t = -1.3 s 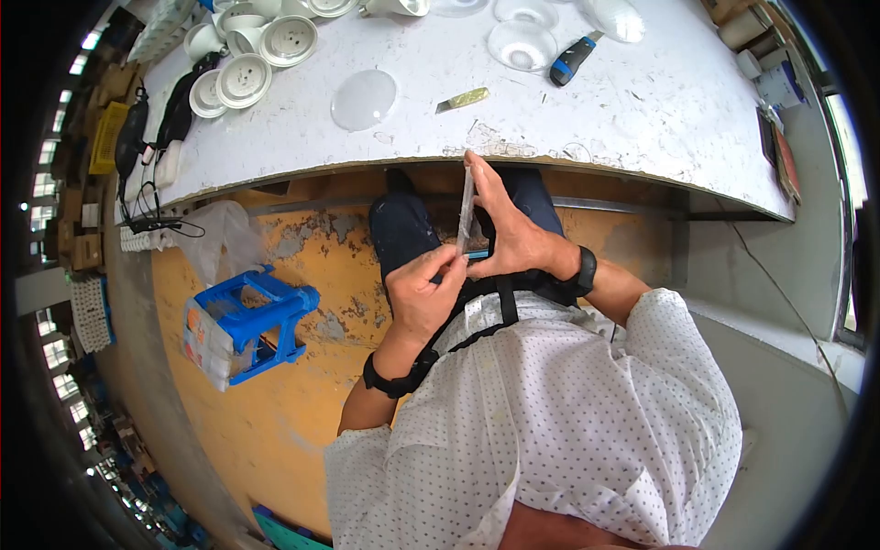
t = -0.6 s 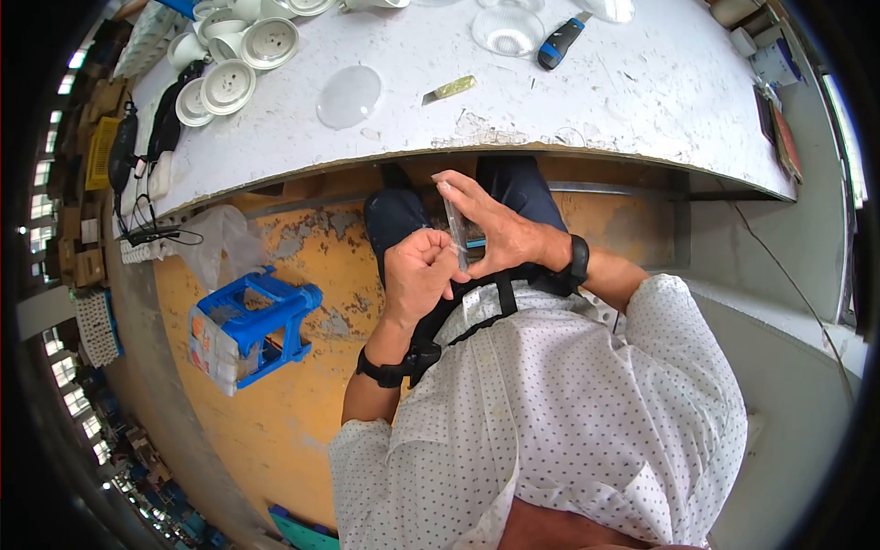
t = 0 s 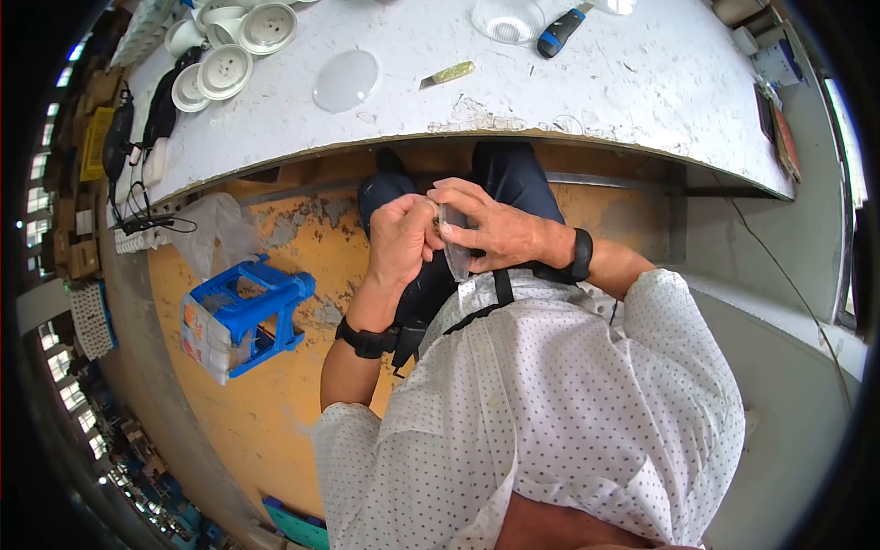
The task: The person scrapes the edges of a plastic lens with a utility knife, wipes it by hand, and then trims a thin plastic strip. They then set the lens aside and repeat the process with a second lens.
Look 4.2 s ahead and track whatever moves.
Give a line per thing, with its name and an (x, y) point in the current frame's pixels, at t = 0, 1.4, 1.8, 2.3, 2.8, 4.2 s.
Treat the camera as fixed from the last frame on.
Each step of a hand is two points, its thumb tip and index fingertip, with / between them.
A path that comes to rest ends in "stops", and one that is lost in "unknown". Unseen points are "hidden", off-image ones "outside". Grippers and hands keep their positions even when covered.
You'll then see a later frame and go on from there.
clear round plastic lens: (454, 242) (451, 218) (452, 225) (459, 234) (459, 241) (450, 231)
left hand: (429, 204)/(438, 216) (449, 233)/(454, 232) (442, 231)/(450, 231) (436, 225)/(446, 226) (438, 213)/(439, 217) (441, 246)/(439, 241)
right hand: (464, 264)/(436, 234) (457, 260)/(437, 170) (460, 266)/(433, 181) (470, 267)/(437, 216) (473, 267)/(442, 229) (459, 261)/(431, 196)

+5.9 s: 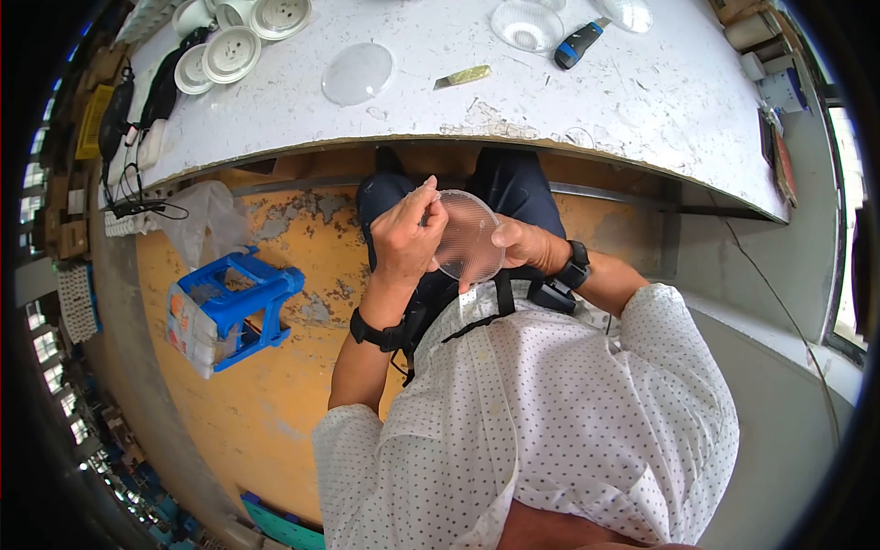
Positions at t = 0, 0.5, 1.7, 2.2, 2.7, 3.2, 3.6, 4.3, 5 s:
clear round plastic lens: (465, 236) (466, 238) (450, 241) (455, 219) (466, 213) (468, 236) (471, 246) (475, 228) (475, 231)
left hand: (431, 196)/(431, 184) (427, 199)/(426, 190) (418, 205)/(415, 189) (467, 252)/(456, 247) (471, 254)/(464, 245) (462, 254)/(465, 251) (453, 243)/(460, 244) (470, 258)/(466, 256) (469, 258)/(471, 255)
right hand: (494, 237)/(429, 223) (496, 230)/(424, 226) (471, 286)/(431, 196) (462, 266)/(450, 201) (463, 271)/(462, 159) (466, 282)/(462, 181) (478, 273)/(455, 235) (476, 268)/(475, 199) (470, 273)/(467, 178)

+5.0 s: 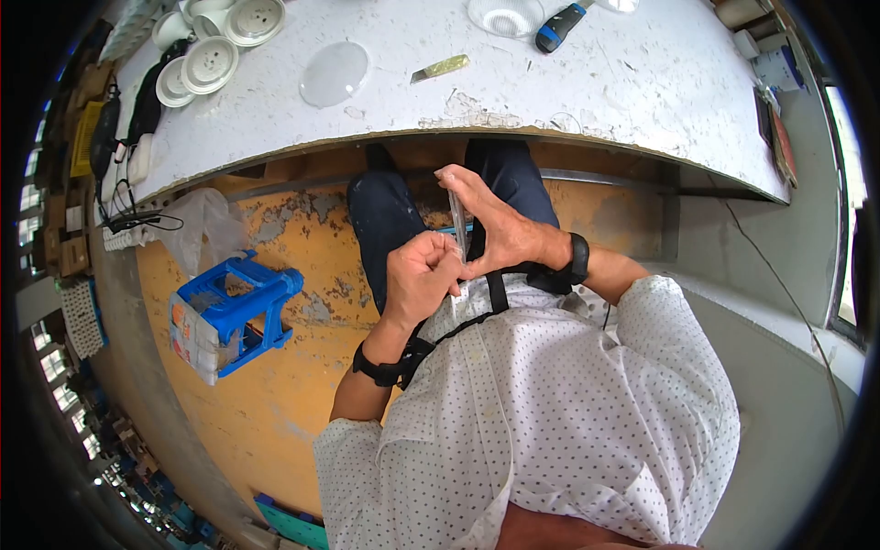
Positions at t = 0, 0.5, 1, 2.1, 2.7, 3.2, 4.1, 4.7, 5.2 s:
clear round plastic lens: (458, 227) (456, 255) (464, 248) (462, 235) (451, 240) (436, 214) (401, 204) (417, 233) (405, 216)
left hand: (454, 255)/(456, 252) (437, 222)/(444, 232) (450, 242)/(444, 210) (400, 212)/(400, 202) (430, 203)/(437, 187) (389, 205)/(398, 178) (360, 212)/(355, 179) (375, 204)/(385, 173) (365, 205)/(365, 177)
right hand: (456, 270)/(445, 174) (468, 275)/(438, 245) (477, 286)/(436, 194) (498, 270)/(433, 191) (454, 227)/(454, 233) (445, 196)/(447, 206) (415, 197)/(414, 190) (415, 215)/(425, 220) (417, 205)/(425, 207)

